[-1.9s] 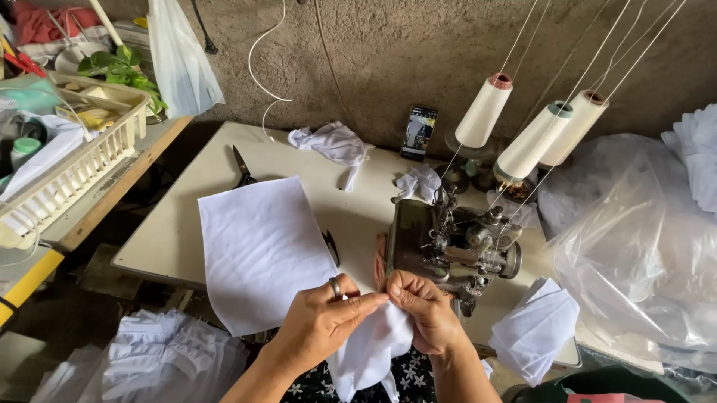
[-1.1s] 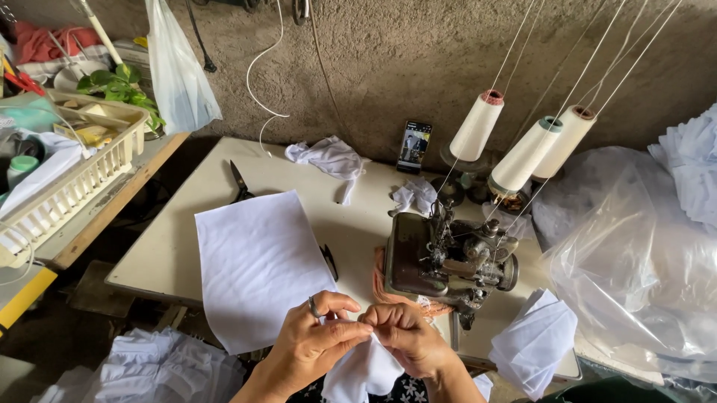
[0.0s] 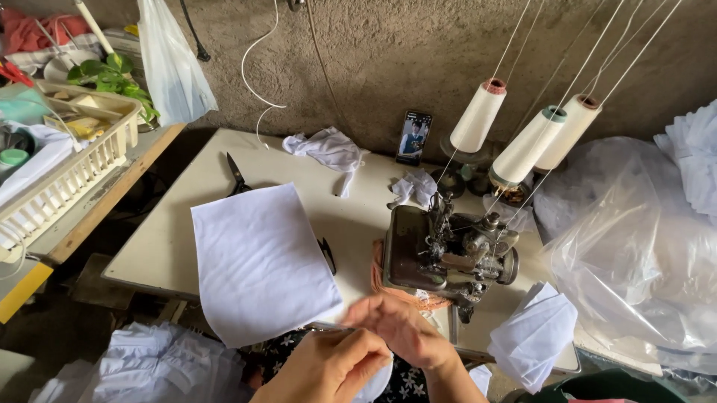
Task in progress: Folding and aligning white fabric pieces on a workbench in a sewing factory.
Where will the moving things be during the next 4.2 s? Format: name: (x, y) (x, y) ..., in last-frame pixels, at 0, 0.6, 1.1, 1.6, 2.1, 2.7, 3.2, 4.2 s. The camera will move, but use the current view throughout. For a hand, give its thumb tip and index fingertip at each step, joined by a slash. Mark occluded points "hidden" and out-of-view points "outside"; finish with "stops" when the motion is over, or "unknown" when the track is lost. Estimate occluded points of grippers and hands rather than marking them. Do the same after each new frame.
white fabric garment piece: (372, 378) (321, 275) (286, 279) (311, 282) (301, 280) stops
white fabric cuff strip: hidden hidden hidden hidden (536, 328) (638, 345) (498, 328) (391, 298)
left hand: (386, 360)/(378, 357) (258, 222)/(262, 207) (202, 256)/(216, 263) (313, 256)/(298, 241) (462, 339)/(467, 340) (531, 375)/(538, 350) (479, 358)/(481, 351) (369, 264)/(368, 257)
right hand: (419, 345)/(354, 319) (407, 228)/(399, 222) (334, 315)/(334, 327) (451, 342)/(450, 335) (520, 362)/(523, 351) (638, 361)/(656, 364) (554, 297)/(538, 290) (417, 326)/(416, 334)

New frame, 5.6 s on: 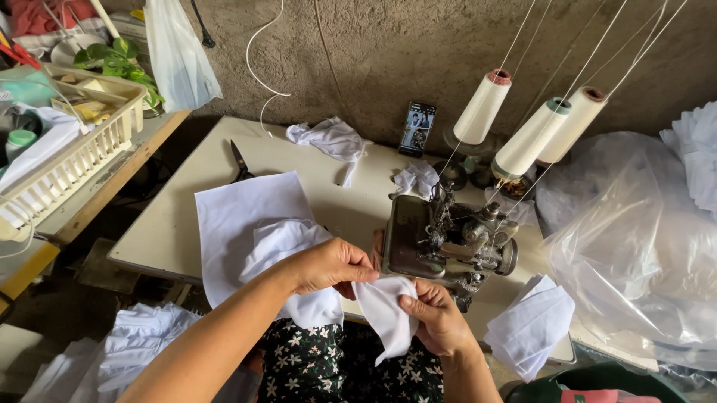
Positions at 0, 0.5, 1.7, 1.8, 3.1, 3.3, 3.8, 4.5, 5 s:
white fabric garment piece: (285, 253) (285, 253) (285, 253) (285, 253) (285, 253) (285, 253) (294, 268) (327, 257) (351, 257)
white fabric cuff strip: (387, 311) (400, 314) (363, 289) (361, 289) (319, 287) (320, 284) (321, 276) (367, 274) (392, 279)
left hand: (377, 278)/(375, 282) (372, 298)/(389, 287) (352, 247)/(357, 238) (348, 246)/(352, 237) (315, 244)/(310, 250) (316, 253)/(312, 254) (319, 244)/(317, 245) (359, 230)/(363, 227) (387, 227)/(391, 227)
right hand: (402, 301)/(390, 296) (406, 290)/(397, 290) (374, 340)/(372, 333) (372, 338)/(376, 340) (334, 319)/(328, 315) (322, 306)/(320, 304) (326, 307)/(330, 308) (377, 310)/(378, 305) (403, 321)/(403, 316)

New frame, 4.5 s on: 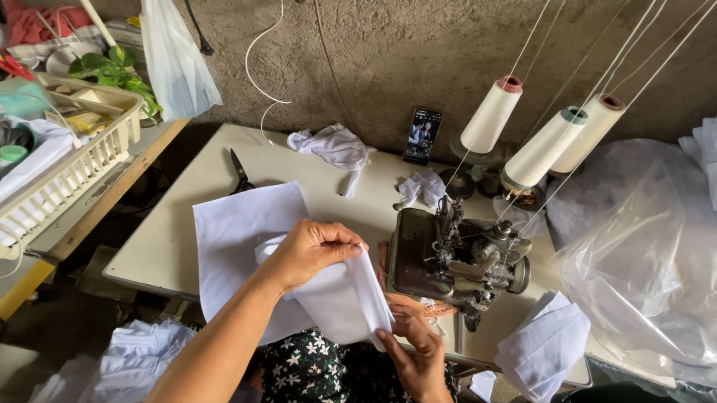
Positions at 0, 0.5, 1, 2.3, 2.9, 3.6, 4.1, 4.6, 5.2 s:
white fabric garment piece: (325, 293) (357, 294) (366, 294) (351, 271) (361, 276) (369, 295) (368, 290) (368, 297) (377, 295)
white fabric cuff strip: (370, 297) (396, 303) (423, 328) (416, 364) (425, 323) (425, 327) (421, 326) (424, 330) (431, 317)
left hand: (361, 252)/(365, 248) (391, 248)/(395, 248) (443, 275)/(443, 267) (454, 315)/(445, 275) (425, 331)/(417, 339) (403, 359)/(404, 324) (412, 322)/(395, 346) outside (432, 320)/(443, 307)
right hand: (380, 334)/(381, 329) (407, 346)/(407, 341) (416, 370)/(423, 373) (417, 379)/(421, 361) (420, 368)/(419, 370) (424, 358)/(425, 345) (411, 367)/(426, 362) (421, 352)/(426, 363) (449, 320)/(440, 307)

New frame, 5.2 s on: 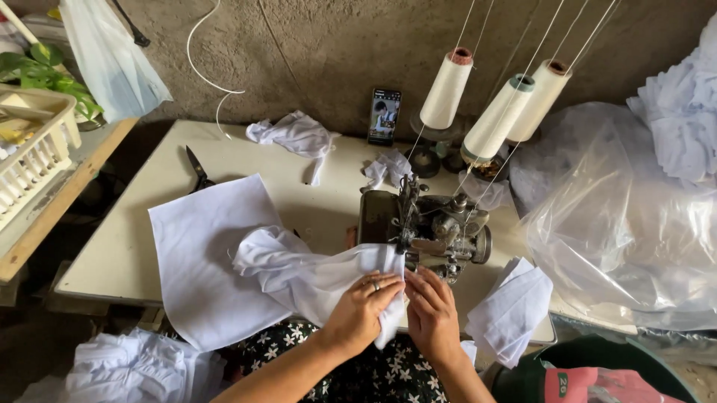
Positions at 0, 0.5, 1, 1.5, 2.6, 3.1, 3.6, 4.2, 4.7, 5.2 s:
white fabric garment piece: (316, 276) (318, 270) (320, 265) (323, 258) (317, 247) (303, 259) (350, 296) (297, 145) (292, 161) (292, 161)
white fabric cuff strip: (393, 293) (393, 283) (391, 258) (389, 237) (378, 214) (362, 247) (426, 301) (284, 87) hidden hidden
left hand: (395, 296)/(405, 282) (399, 290)/(405, 277) (395, 296)/(402, 273) (398, 288)/(403, 270) (396, 253)/(395, 243) (357, 256)/(354, 238) (420, 330)/(429, 303) (309, 127)/(303, 93) (336, 279)/(341, 276) outside
right hand: (411, 294)/(402, 282) (406, 283)/(402, 272) (406, 283)/(401, 272) (408, 280)/(403, 268) (420, 307)/(414, 298) (374, 323)/(373, 300) unknown

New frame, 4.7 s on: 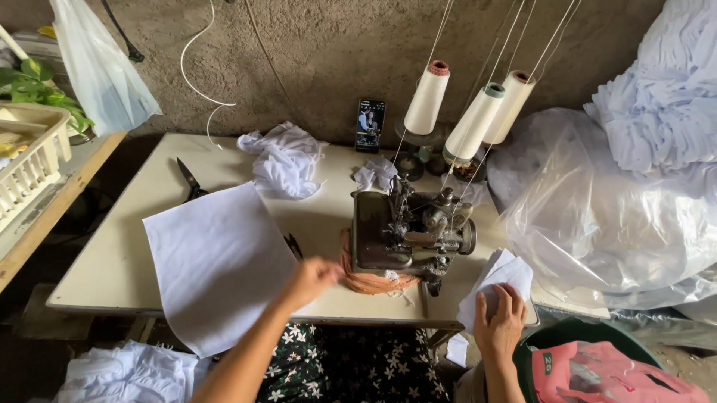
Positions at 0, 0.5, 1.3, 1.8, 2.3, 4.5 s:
left hand: (335, 278)/(339, 275) outside outside outside outside (243, 363)/(252, 359)

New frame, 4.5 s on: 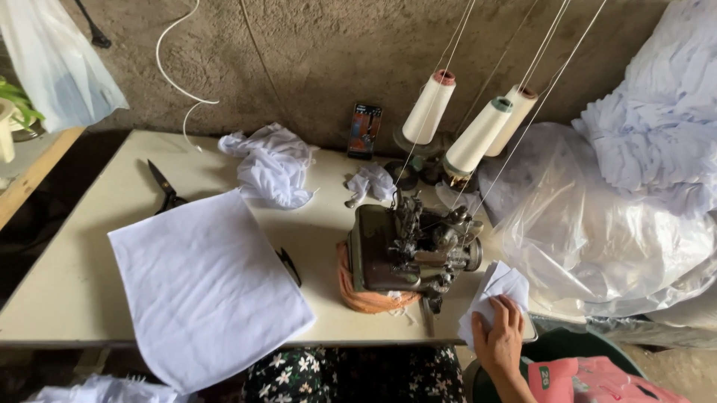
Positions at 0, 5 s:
left hand: (228, 390)/(237, 384) (263, 377)/(255, 371)
right hand: (478, 315)/(491, 298) (390, 354)/(376, 349)

